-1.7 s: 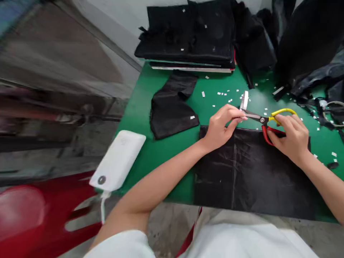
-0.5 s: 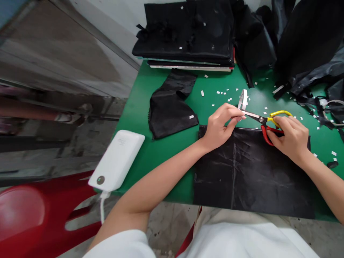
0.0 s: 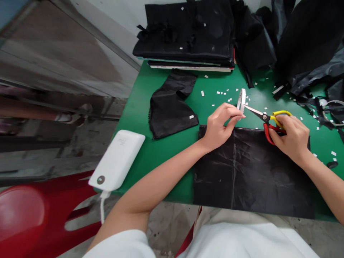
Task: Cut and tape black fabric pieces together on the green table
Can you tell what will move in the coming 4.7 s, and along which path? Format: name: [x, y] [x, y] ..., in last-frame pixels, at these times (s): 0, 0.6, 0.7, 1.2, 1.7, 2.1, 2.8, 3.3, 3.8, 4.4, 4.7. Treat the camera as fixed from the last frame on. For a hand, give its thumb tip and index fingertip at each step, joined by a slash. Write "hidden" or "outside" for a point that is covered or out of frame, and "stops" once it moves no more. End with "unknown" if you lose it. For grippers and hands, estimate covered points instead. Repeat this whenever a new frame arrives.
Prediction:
red and yellow scissors: [270, 120] [277, 110] [277, 110] [277, 107] [284, 107] stops
white tape roll: [241, 101] [234, 100] [235, 102] [235, 105] stops
large rectangular black fabric piece: [254, 171] [254, 171] [254, 171] [254, 171] [254, 171] [255, 175] [250, 178] stops
small white tape piece: hidden hidden hidden hidden hidden hidden [199, 124] [203, 140] [205, 145] [205, 142] [203, 140]
left hand: [240, 117]/[243, 117] [233, 115]/[236, 107] [234, 116]/[238, 109] [238, 116]/[239, 111] [201, 106]/[197, 102] [200, 110]/[198, 110] [200, 128]/[199, 122] [204, 144]/[201, 140] [206, 147]/[202, 143] [207, 145]/[202, 140] [205, 143]/[202, 137]
right hand: [270, 126]/[272, 123] [280, 120]/[281, 110] [280, 119]/[279, 110] [280, 115]/[281, 106] [236, 124]/[232, 116] [209, 130]/[205, 127] [218, 134]/[210, 139] [210, 141]/[216, 147] [210, 141]/[215, 147] stops

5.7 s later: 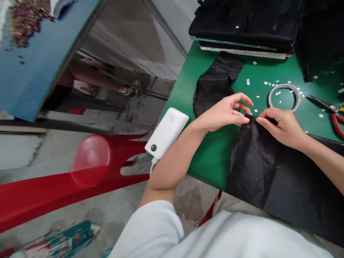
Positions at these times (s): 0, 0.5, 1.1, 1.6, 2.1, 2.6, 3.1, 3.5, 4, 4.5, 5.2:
left hand: [250, 124]/[251, 107] [255, 123]/[255, 109] [258, 122]/[254, 109] [259, 121]/[255, 112] [263, 125]/[253, 109] [256, 141]/[250, 117] [250, 137]/[255, 115] [254, 122]/[251, 103] [252, 123]/[249, 107] [255, 123]/[249, 107] [256, 125]/[252, 107]
right hand: [256, 118]/[258, 125] [259, 121]/[261, 126] [259, 122]/[261, 127] [257, 122]/[259, 119] [258, 122]/[266, 127] [259, 121]/[267, 126] [255, 121]/[261, 125] [254, 121]/[259, 124] [257, 119]/[257, 122] [258, 119]/[261, 123] [261, 113]/[259, 115]

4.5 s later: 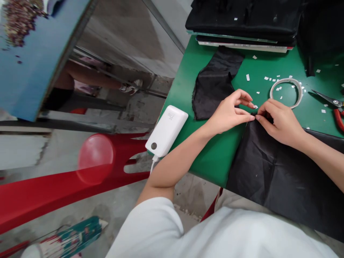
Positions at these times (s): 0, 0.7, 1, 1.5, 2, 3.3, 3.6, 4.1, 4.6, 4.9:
left hand: [255, 119]/[249, 103] [256, 122]/[252, 104] [256, 121]/[253, 105] [257, 121]/[255, 109] [258, 121]/[254, 104] [254, 126]/[258, 116] [253, 126]/[251, 120] [253, 125]/[248, 125] [251, 124]/[254, 125] [252, 124]/[252, 125]
right hand: [258, 116]/[261, 120] [261, 109]/[259, 111] [262, 110]/[259, 113] [262, 112]/[261, 114] [260, 116]/[262, 114] [268, 119]/[267, 121] [264, 118]/[262, 122] [262, 119]/[259, 124] [260, 119]/[256, 123] [261, 118]/[257, 121]

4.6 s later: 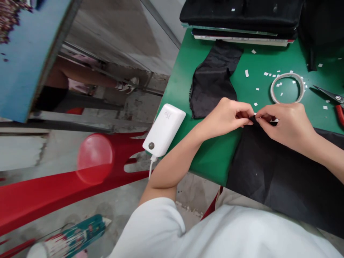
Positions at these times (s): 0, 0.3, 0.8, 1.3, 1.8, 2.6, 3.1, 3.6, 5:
left hand: [250, 122]/[254, 123] [251, 122]/[252, 123] [253, 122]/[251, 124] [253, 122]/[248, 124] [252, 122]/[248, 124] [250, 122]/[256, 120] [254, 120]/[252, 123] [252, 124]/[252, 123] [248, 121]/[245, 127]
right hand: [261, 117]/[256, 121] [261, 116]/[257, 119] [259, 115]/[256, 119] [259, 116]/[257, 119] [259, 116]/[257, 116] [259, 119]/[261, 127] [254, 129]/[261, 141] [254, 127]/[259, 136] [256, 124]/[254, 130]

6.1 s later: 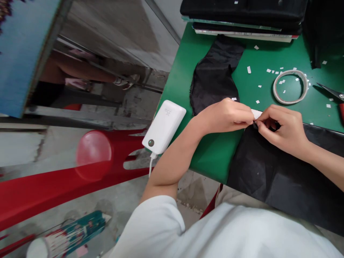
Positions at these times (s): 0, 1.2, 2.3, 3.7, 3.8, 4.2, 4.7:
left hand: [249, 119]/[244, 126] [252, 119]/[250, 127] stops

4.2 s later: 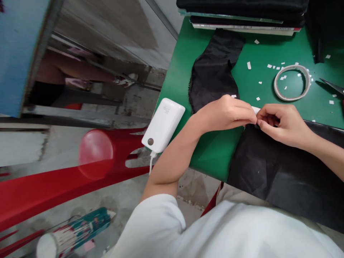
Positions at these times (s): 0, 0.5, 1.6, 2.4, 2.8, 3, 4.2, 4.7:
left hand: [253, 119]/[252, 124] [253, 119]/[252, 124] [252, 119]/[253, 124] [252, 118]/[251, 123] [252, 117]/[252, 124] [252, 117]/[251, 124] [254, 116]/[256, 120] [253, 117]/[260, 110]
right hand: [260, 124]/[259, 127] [259, 122]/[258, 126] [260, 123]/[258, 126] [262, 123]/[261, 126] [262, 108]/[265, 113] [263, 106]/[267, 109] [262, 123]/[263, 128] [261, 124]/[262, 128]

